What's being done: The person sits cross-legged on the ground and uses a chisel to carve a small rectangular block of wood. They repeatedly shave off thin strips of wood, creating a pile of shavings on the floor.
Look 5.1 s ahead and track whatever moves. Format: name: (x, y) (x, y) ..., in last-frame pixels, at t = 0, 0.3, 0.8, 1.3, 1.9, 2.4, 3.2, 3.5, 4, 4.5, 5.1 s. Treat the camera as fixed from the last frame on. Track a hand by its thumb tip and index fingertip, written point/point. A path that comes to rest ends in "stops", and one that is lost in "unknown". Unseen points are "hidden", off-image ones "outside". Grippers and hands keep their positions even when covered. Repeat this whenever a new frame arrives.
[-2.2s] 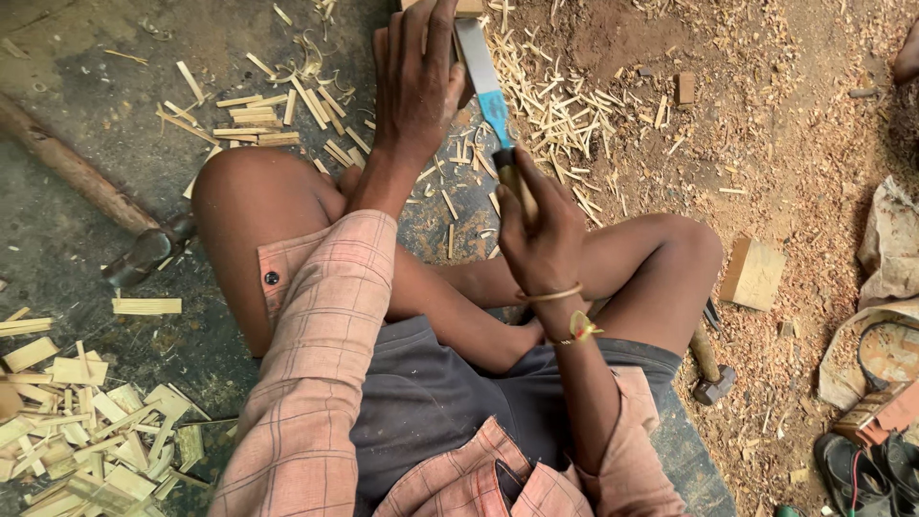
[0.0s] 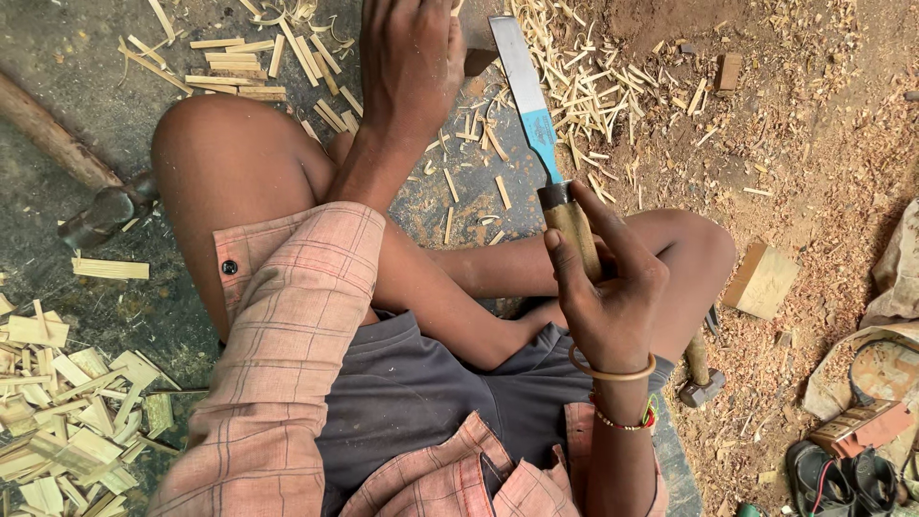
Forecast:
blue-bladed chisel with wooden handle: (549, 164) (552, 168) (524, 145) (518, 142) (511, 136) (515, 139) (496, 116) (513, 154) (504, 142) (498, 126) (549, 126)
thin wood strip with a dark side: hidden (460, 5) hidden hidden hidden hidden hidden (467, 2) outside outside outside
left hand: (452, 13)/outside (453, 10)/(439, 19) (458, 15)/outside (461, 17)/(457, 13) (457, 22)/(451, 35) (462, 29)/(455, 41) (464, 14)/(448, 24) (460, 21)/(447, 17) (464, 19)/(448, 24) (460, 19)/(451, 21) (455, 28)/(454, 14)
right hand: (555, 231)/(580, 183) (554, 235)/(580, 187) (532, 207)/(552, 160) (526, 207)/(543, 159) (519, 202)/(537, 152) (518, 202)/(539, 159) (492, 175)/(519, 133) (512, 215)/(536, 168) (509, 197)/(529, 153) (496, 179)/(516, 137) (531, 192)/(568, 147)

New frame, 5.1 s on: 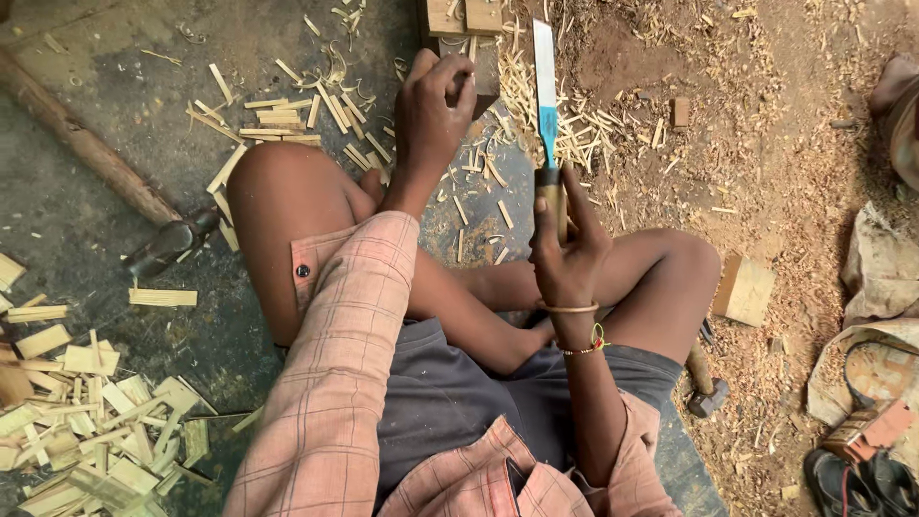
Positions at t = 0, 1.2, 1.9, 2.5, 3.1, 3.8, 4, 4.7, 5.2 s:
blue-bladed chisel with wooden handle: (549, 148) (517, 164) (517, 167) (507, 146) (571, 152) (507, 166) (503, 150) (537, 155) (529, 163)
left hand: (466, 78)/(465, 68) (465, 67)/(459, 75) (466, 71)/(462, 74) (469, 69)/(460, 69) (472, 72)/(452, 69) (458, 80)/(445, 74) (459, 78)/(443, 78) (465, 78)/(447, 65) (448, 71)/(435, 60)
right hand: (538, 202)/(565, 164) (518, 213)/(534, 176) (517, 216)/(534, 181) (506, 192)/(526, 154) (554, 202)/(585, 169) (511, 212)/(525, 174) (505, 196)/(520, 158) (533, 206)/(554, 170) (529, 213)/(550, 176)

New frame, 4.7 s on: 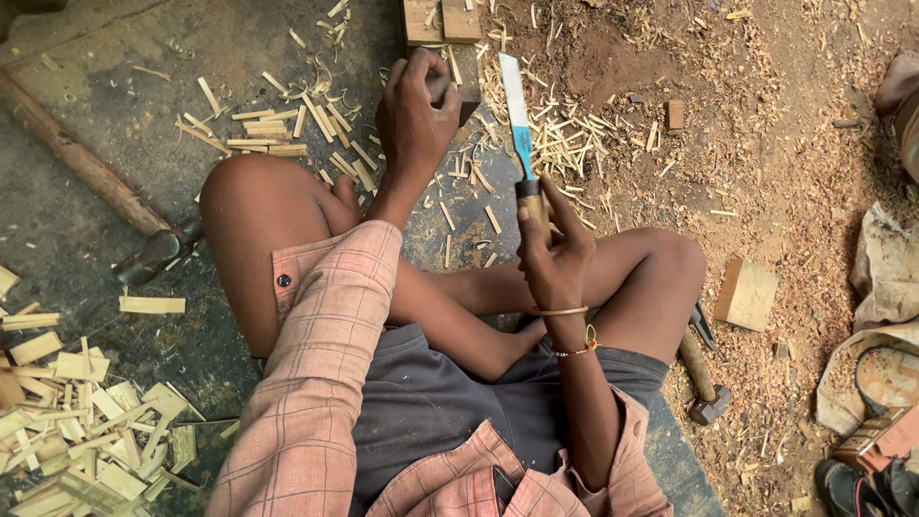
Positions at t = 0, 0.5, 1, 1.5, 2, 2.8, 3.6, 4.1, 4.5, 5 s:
blue-bladed chisel with wooden handle: (526, 161) (518, 168) (497, 175) (489, 171) (478, 151) (476, 153) (536, 209) (565, 200) (716, 211) (681, 201)
thin wood strip with a dark side: (454, 66) (447, 70) (435, 68) (444, 59) (436, 70) hidden (507, 72) (578, 138) (576, 132) (537, 139)
left hand: (455, 88)/(436, 76) (439, 82)/(426, 72) (437, 87)/(429, 85) (438, 84)/(427, 94) (441, 81)/(422, 90) (432, 70)/(431, 62) (491, 81)/(487, 73) (565, 140)/(570, 126) (562, 138)/(565, 125) (535, 140)/(537, 147)
right hand: (523, 210)/(544, 175) (519, 217)/(540, 180) (505, 224)/(520, 184) (497, 219)/(509, 179) (482, 197)/(495, 155) (478, 201)/(489, 159) (533, 253)/(555, 216) (545, 241)/(566, 222) (665, 239)/(696, 234) (642, 233)/(662, 227)

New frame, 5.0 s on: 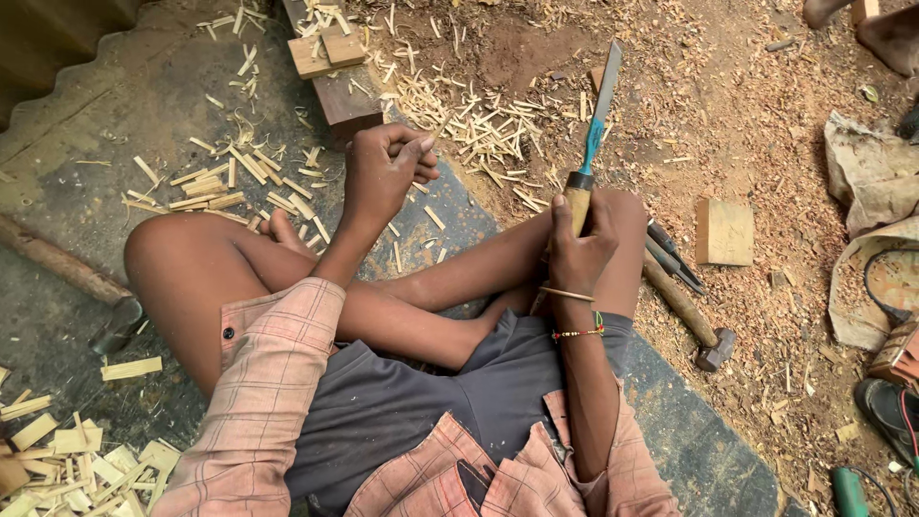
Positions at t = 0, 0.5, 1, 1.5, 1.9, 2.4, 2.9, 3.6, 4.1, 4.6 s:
blue-bladed chisel with wooden handle: (589, 155) (590, 154) (602, 156) (600, 154) (600, 156) (604, 159) (584, 164) (560, 159) (531, 184) (523, 181)
left hand: (427, 137)/(433, 143) (435, 131)/(435, 138) (221, 147)/(203, 132) unknown
right hand: (560, 196)/(584, 185) (563, 196)/(589, 183) (577, 190)/(576, 192) (577, 185)/(575, 190) (578, 187)/(576, 191) (582, 200)/(579, 192) (562, 210)/(565, 194) (537, 209)/(556, 189) (517, 230)/(529, 215) (511, 228)/(531, 204)

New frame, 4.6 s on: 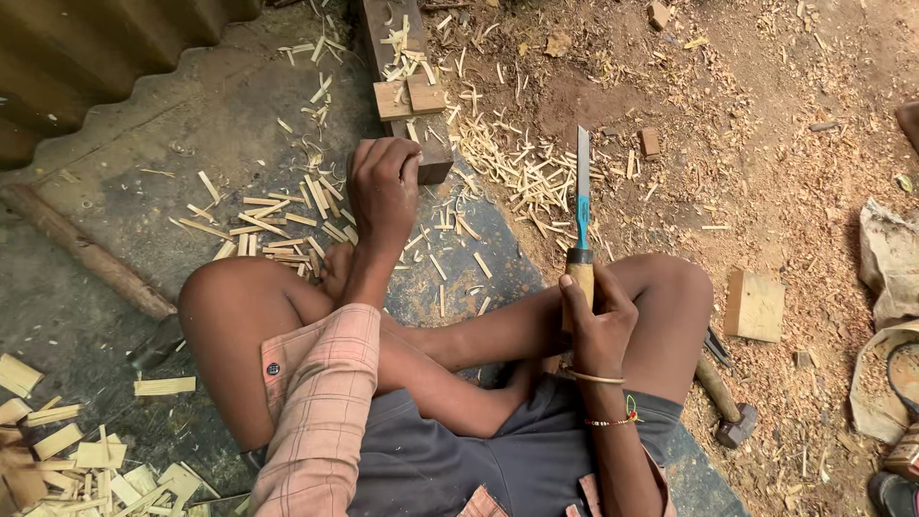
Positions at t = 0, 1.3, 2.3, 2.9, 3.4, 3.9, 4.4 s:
blue-bladed chisel with wooden handle: (583, 233) (462, 234) (448, 220) (449, 225) (445, 202) (472, 228) (460, 218)
left hand: (416, 158)/(413, 151) (411, 159)/(388, 143) (411, 160)/(387, 149) (412, 154)/(377, 151) (410, 154)/(376, 154) (409, 160)/(383, 163) (418, 168)/(385, 161)
right hand: (567, 279)/(586, 256) (476, 287)/(484, 238) (466, 276)/(467, 224) (457, 276)/(461, 223) (457, 247)/(468, 205) (485, 280)/(502, 238) (481, 264)/(484, 220)

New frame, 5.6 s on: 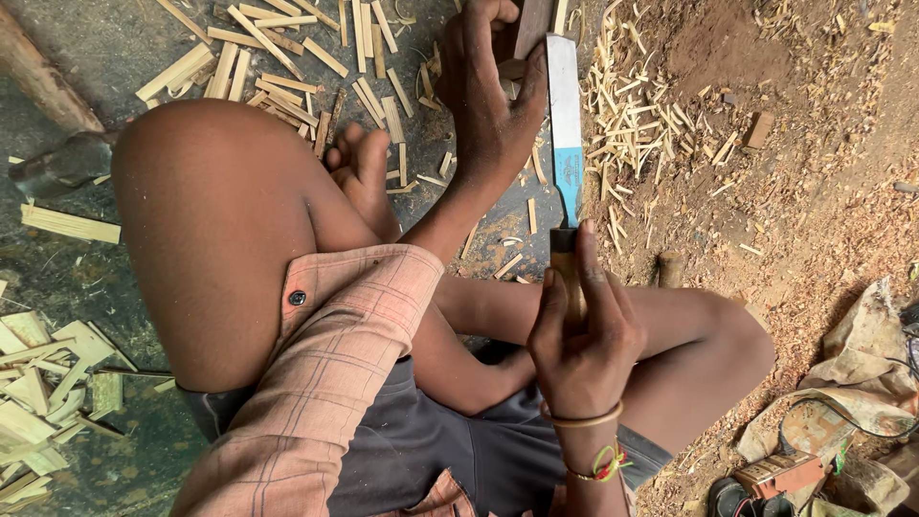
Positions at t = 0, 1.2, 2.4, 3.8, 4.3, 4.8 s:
blue-bladed chisel with wooden handle: (569, 204) (572, 149) (603, 187) (605, 195) stops
small pale wood strip: (560, 16) hidden outside outside outside outside
left hand: (544, 47)/(511, 8) (540, 42)/(525, 2) (541, 2)/outside (521, 8)/outside outside (507, 14)/(501, 12)
right hand: (556, 278)/(590, 222) (544, 224)/(586, 170) (557, 255)/(600, 213) (562, 260)/(600, 213) (571, 263)/(608, 216) (574, 261)/(611, 216)

